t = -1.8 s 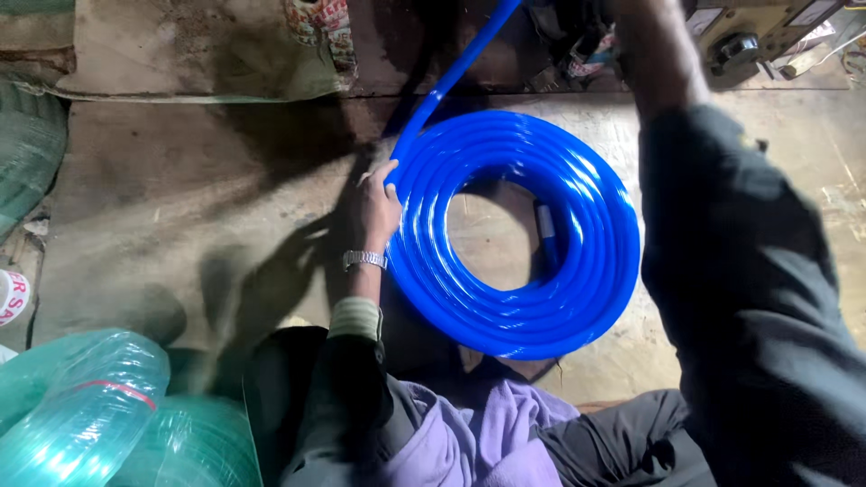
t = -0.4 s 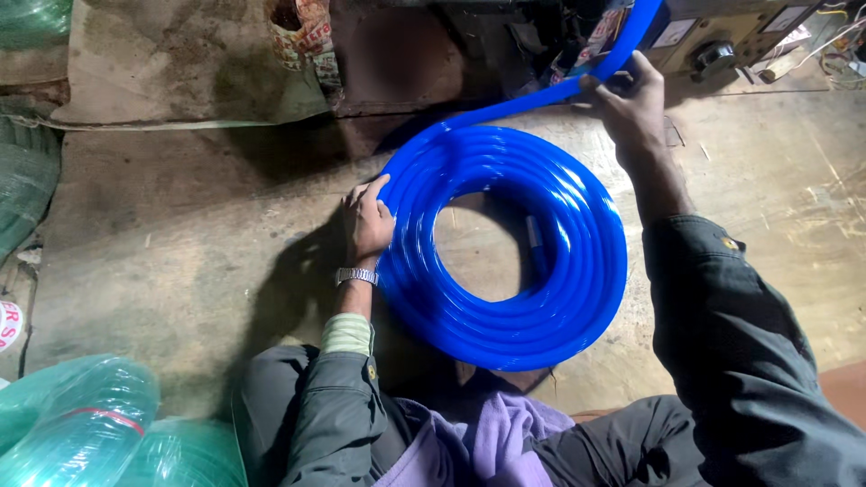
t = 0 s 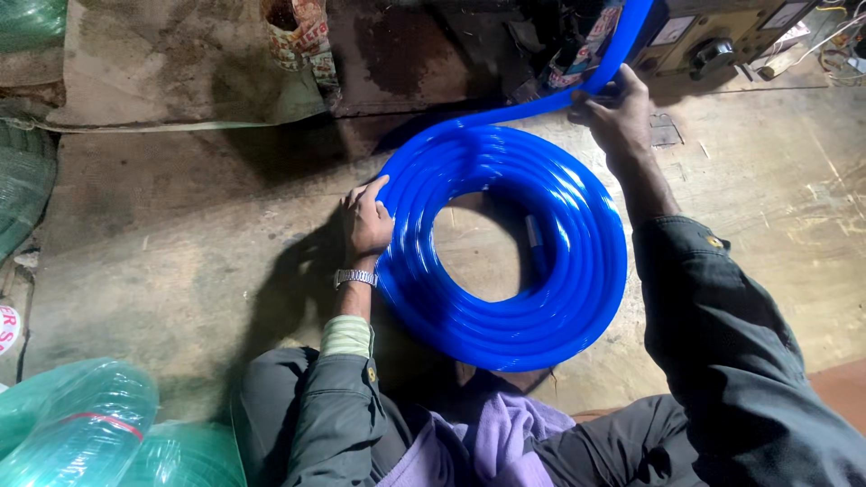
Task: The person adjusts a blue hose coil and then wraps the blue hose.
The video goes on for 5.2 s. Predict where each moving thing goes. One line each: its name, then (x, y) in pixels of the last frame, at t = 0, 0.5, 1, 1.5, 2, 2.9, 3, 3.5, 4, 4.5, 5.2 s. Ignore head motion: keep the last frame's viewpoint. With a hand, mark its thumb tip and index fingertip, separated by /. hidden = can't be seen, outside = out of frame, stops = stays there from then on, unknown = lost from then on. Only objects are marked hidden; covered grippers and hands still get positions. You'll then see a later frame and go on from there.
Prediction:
blue coiled hose: (501, 245) (501, 244) (499, 244) (497, 244) (498, 244) (499, 244) (499, 244) (498, 244) (498, 245) (526, 255) (538, 259)
left hand: (377, 204)/(386, 177) (376, 205)/(387, 177) (377, 202)/(385, 176) (376, 203)/(386, 177) (372, 200)/(383, 176) (373, 198)/(385, 173) (369, 199)/(381, 175) (351, 205)/(358, 184) (409, 128)/(413, 109) outside (636, 112)/(628, 78)
right hand: (571, 96)/(583, 83) (570, 105)/(584, 90) (567, 115)/(586, 101) (571, 121)/(586, 110) (613, 87)/(619, 70) (623, 148)/(644, 133) (620, 150)/(642, 139) (614, 173)/(642, 166) (601, 198)/(630, 190) (589, 226)/(610, 206) (608, 238)/(623, 214)

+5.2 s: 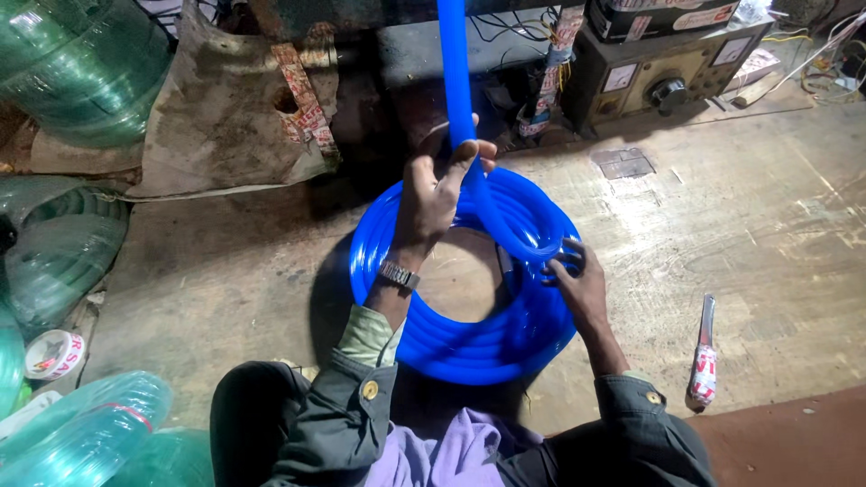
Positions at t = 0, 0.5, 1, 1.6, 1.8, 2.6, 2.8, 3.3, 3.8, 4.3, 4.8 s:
left hand: (475, 144)/(477, 122) (448, 193)/(464, 175) (480, 238)/(502, 221) (494, 256)/(499, 258) (490, 260)/(496, 265) (475, 274)/(489, 301) (479, 279)/(486, 296) (476, 290)/(472, 292) (462, 294)/(460, 293) (450, 303)/(451, 300) (455, 303)/(451, 301)
right hand: (550, 259)/(565, 238) (566, 247)/(569, 244) (563, 240)/(569, 250) (562, 244)/(569, 238) (561, 243)/(568, 236) (557, 268)/(575, 247) (558, 275)/(573, 256) (562, 276)/(569, 257) (533, 307)/(531, 285) (524, 346)/(510, 331) (535, 355)/(522, 340)

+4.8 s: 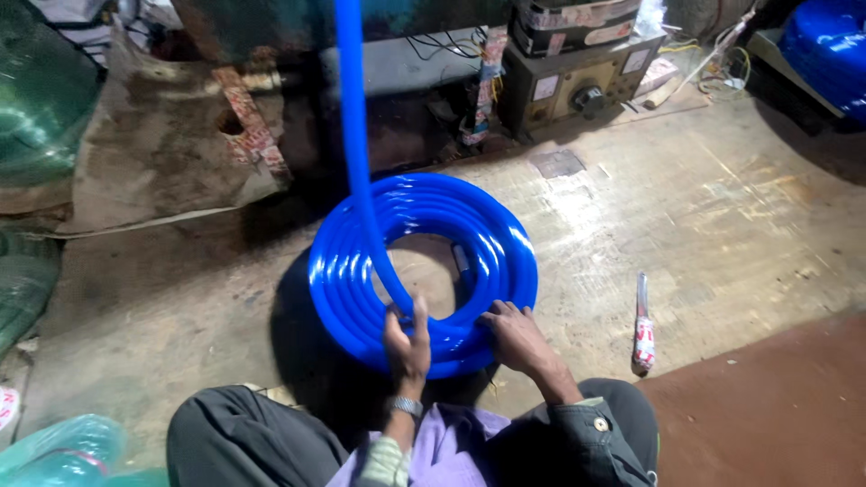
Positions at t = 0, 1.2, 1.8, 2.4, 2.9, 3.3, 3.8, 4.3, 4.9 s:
left hand: (415, 298)/(412, 299) (393, 291)/(399, 299) (389, 301)/(390, 308) (377, 330)/(372, 328) (363, 291)/(334, 289) (351, 302)/(327, 293) (351, 304)/(329, 296) (343, 298)/(316, 275) (341, 304)/(313, 277)
right hand: (495, 342)/(483, 329) (498, 341)/(482, 334) (499, 350)/(480, 333) (497, 347)/(475, 330) (495, 354)/(489, 340) (449, 365)/(442, 345) (442, 362)/(441, 352) (391, 360)/(389, 341) (391, 360)/(386, 340)

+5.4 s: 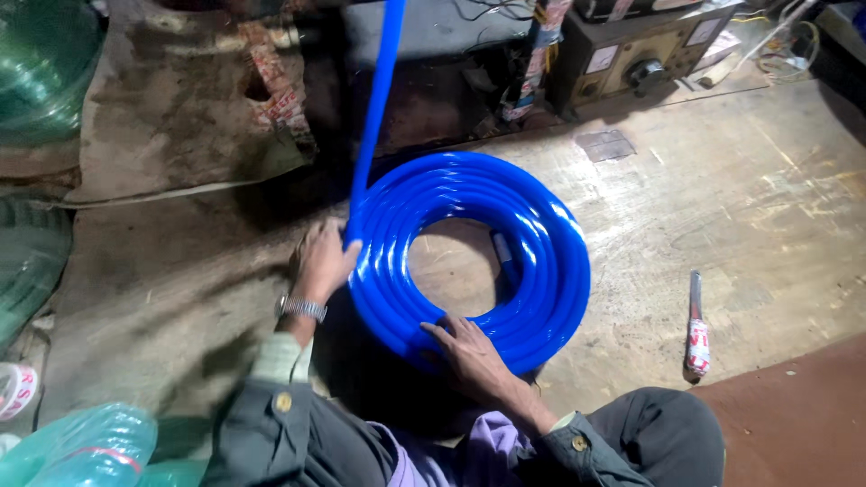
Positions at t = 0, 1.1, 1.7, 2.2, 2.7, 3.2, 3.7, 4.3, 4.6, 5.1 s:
left hand: (360, 241)/(346, 229) (365, 233)/(374, 214) (366, 234)/(374, 215) (371, 235)/(380, 220) (362, 230)/(378, 209) (368, 232)/(380, 209) (373, 230)/(382, 212) (372, 226)/(383, 211) (369, 222)/(380, 212) (370, 229)/(376, 212)
right hand: (424, 353)/(422, 323) (401, 354)/(396, 326) (406, 347)/(396, 328) (385, 322)/(395, 313) (377, 329)/(376, 301) (399, 337)/(386, 308) (425, 242)/(419, 219) (481, 39)/outside (513, 119)/(521, 106) (591, 107)/(602, 107)

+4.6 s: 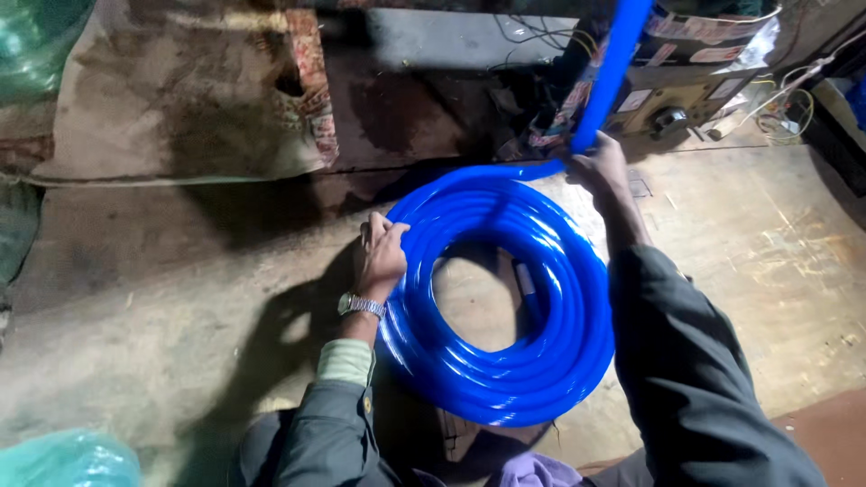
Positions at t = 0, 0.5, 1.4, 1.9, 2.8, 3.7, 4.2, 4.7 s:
blue coiled hose: (495, 295) (494, 302) (494, 302) (496, 303) (509, 312) (556, 340) (553, 337) (559, 356)
left hand: (397, 243)/(408, 232) (396, 250)/(404, 232) (393, 252)/(401, 232) (372, 264)/(387, 243) (416, 283)/(417, 264) (710, 213)/(682, 192) (636, 265)/(627, 245) (649, 301)/(623, 279)
right hand: (560, 154)/(567, 142) (659, 158)/(666, 159) (595, 217)/(607, 217) (579, 229)/(598, 225) (605, 274)/(623, 257) (585, 308)/(608, 287) (599, 330)/(607, 300) (580, 365)/(597, 324)

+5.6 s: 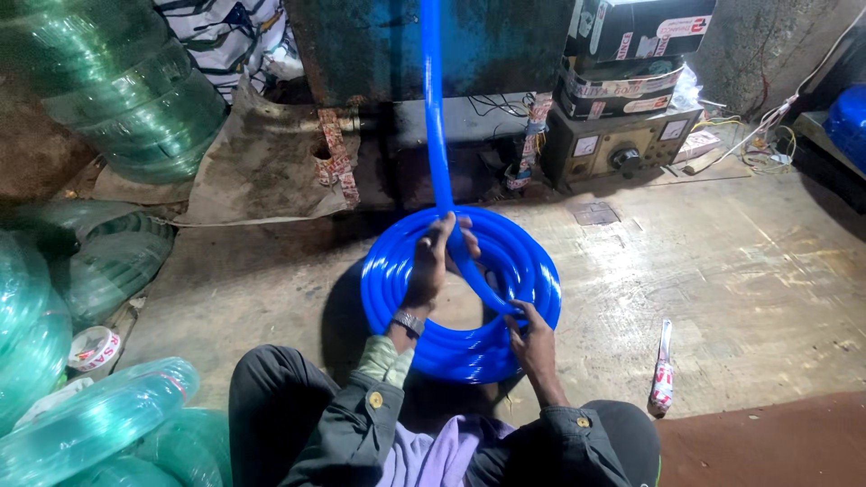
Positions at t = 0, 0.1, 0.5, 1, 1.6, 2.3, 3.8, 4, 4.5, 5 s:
left hand: (449, 213)/(469, 222) (444, 187)/(453, 184) (400, 175)/(425, 175) (392, 202)/(419, 226) (428, 232)/(424, 251) (421, 253)/(421, 264) (411, 262)/(412, 284) (402, 242)/(381, 240) (393, 264)/(382, 249) (389, 267)/(382, 255)
right hand: (504, 316)/(509, 298) (505, 315)/(509, 298) (520, 308)/(526, 286) (522, 279)/(535, 287) (525, 303)/(539, 292) (515, 310)/(522, 296) (477, 353)/(478, 346) (477, 352)/(476, 345) (474, 354)/(472, 347) (485, 328)/(496, 330)

